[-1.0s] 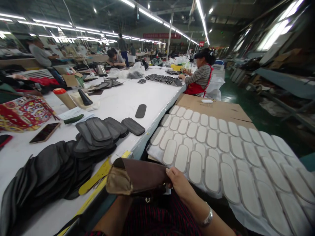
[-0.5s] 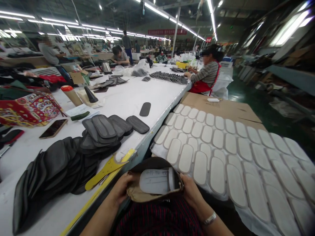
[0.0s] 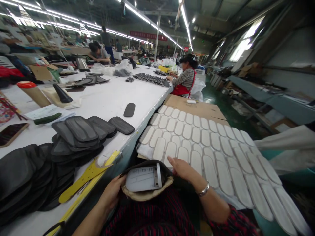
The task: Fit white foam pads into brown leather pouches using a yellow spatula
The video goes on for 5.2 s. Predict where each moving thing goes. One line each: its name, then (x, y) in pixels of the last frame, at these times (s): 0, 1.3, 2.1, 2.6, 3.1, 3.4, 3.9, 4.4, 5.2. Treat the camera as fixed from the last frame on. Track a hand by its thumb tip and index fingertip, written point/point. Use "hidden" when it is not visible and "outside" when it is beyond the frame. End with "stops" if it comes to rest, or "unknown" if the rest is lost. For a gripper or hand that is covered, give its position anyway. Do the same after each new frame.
brown leather pouch: (147, 180) (150, 179) (154, 192) (156, 196) (154, 190) (155, 188) (154, 187) (153, 186) (152, 185)
left hand: (128, 177)/(130, 175) (132, 176)/(132, 174) (147, 180)/(146, 182) (149, 179)/(144, 186) (136, 193)/(135, 170) (134, 187)/(132, 181) (129, 181)/(124, 192) (129, 181)/(131, 186) (128, 179)/(125, 186)

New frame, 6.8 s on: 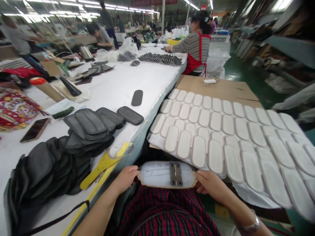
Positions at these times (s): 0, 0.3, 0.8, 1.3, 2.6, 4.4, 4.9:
white oval foam pad: (199, 151) (199, 151) (199, 151) (199, 151) (199, 151) (185, 143) (195, 142)
right hand: (197, 175)/(196, 183) (197, 176)/(197, 184) (196, 181)/(199, 186) (197, 172)/(199, 183) (192, 172)/(195, 182) (185, 144)/(187, 146) (205, 148)/(203, 140)

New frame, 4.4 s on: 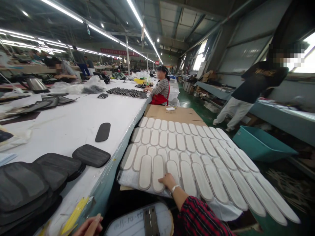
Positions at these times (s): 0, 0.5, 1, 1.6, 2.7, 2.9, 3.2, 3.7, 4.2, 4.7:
brown leather pouch: (140, 223) (140, 223) (140, 223) (140, 223) outside outside outside outside (138, 235) (138, 235)
white oval foam pad: (158, 173) (165, 174) (143, 229) (143, 235) (139, 234) (139, 234) (137, 233) (138, 235) (139, 230) (139, 230)
right hand: (159, 176)/(161, 177) (172, 180)/(170, 170) outside/(163, 203) outside/(160, 210) outside/(153, 208) outside/(153, 208) outside/(153, 207) (179, 200)/(178, 188) (173, 211)/(176, 218) (171, 213)/(174, 216)

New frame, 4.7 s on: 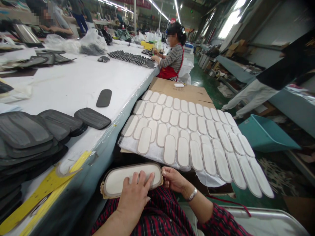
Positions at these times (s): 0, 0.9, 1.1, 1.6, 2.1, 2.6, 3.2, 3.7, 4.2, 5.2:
brown leather pouch: (132, 183) (131, 186) (133, 186) (132, 186) (132, 189) (133, 187) (133, 190) (131, 186) (131, 186) (127, 185)
left hand: (147, 197)/(153, 174) (102, 183)/(101, 183) (105, 182)/(102, 182) (119, 177)/(122, 155) (138, 180)/(147, 167) (112, 181)/(121, 168) (109, 183)/(120, 172) (135, 211)/(138, 194) (135, 198)/(139, 194) (113, 195)/(104, 175)
right hand: (162, 173)/(165, 176) (158, 173)/(163, 177) (158, 173)/(162, 177) (156, 171)/(153, 158) (154, 181)/(145, 166) (130, 165)/(124, 169) (122, 171)/(118, 174) (152, 199)/(148, 192) (153, 190)/(152, 194) (121, 200)/(120, 164)

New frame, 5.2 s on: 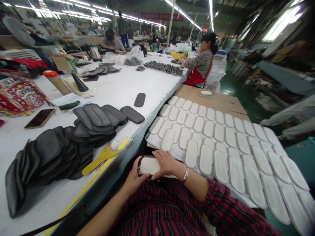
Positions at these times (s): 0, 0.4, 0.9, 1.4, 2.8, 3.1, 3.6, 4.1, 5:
yellow spatula: (101, 159) (101, 159) (124, 176) (203, 202) (192, 168) (191, 167) (193, 176) (192, 177) (192, 172)
left hand: (148, 172)/(141, 157) (116, 164)/(104, 150) (123, 191)/(126, 186) (189, 205)/(186, 181) (176, 188)/(177, 155) (175, 185)/(176, 155) (177, 180)/(178, 159) (181, 190)/(181, 156) (181, 184)/(179, 150)
right hand: (152, 179)/(152, 152) (159, 167)/(160, 149) (157, 220)/(154, 197) (208, 193)/(203, 194) (186, 157)/(187, 163) (184, 156)/(186, 163) (187, 163)/(189, 170) (189, 165)/(188, 171) (188, 162)/(187, 165)

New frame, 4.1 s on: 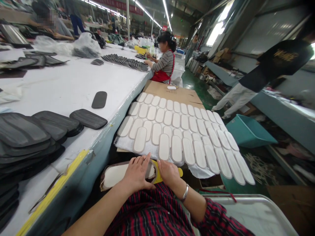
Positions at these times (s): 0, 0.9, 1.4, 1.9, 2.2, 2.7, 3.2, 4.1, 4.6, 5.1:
brown leather pouch: (128, 177) (128, 174) (128, 179) (129, 181) (133, 178) (133, 179) (136, 181) (131, 178) (131, 179) (138, 179)
white oval foam pad: (128, 174) (129, 171) (129, 175) (130, 175) (134, 175) (135, 177) (136, 180) (133, 174) (133, 175) (138, 176)
yellow spatula: (163, 172) (163, 167) (166, 163) (160, 163) (144, 156) (113, 162) (117, 163) (109, 221) (92, 224) (110, 216)
left hand: (154, 190)/(150, 155) (153, 184)/(148, 150) (152, 183)/(149, 152) (131, 171)/(124, 151) (88, 174)/(99, 167) (90, 172)/(108, 166) (101, 178)/(108, 169) (83, 181)/(106, 167) (106, 165)/(118, 168) (125, 168)/(120, 170)
right hand: (159, 161)/(159, 167) (158, 159)/(158, 161) (166, 154)/(165, 160) (154, 156)/(156, 161) (136, 150)/(141, 153) (100, 168)/(111, 162) (104, 173)/(113, 167) (105, 205)/(109, 209) (97, 208)/(96, 212) (110, 199)/(111, 205)

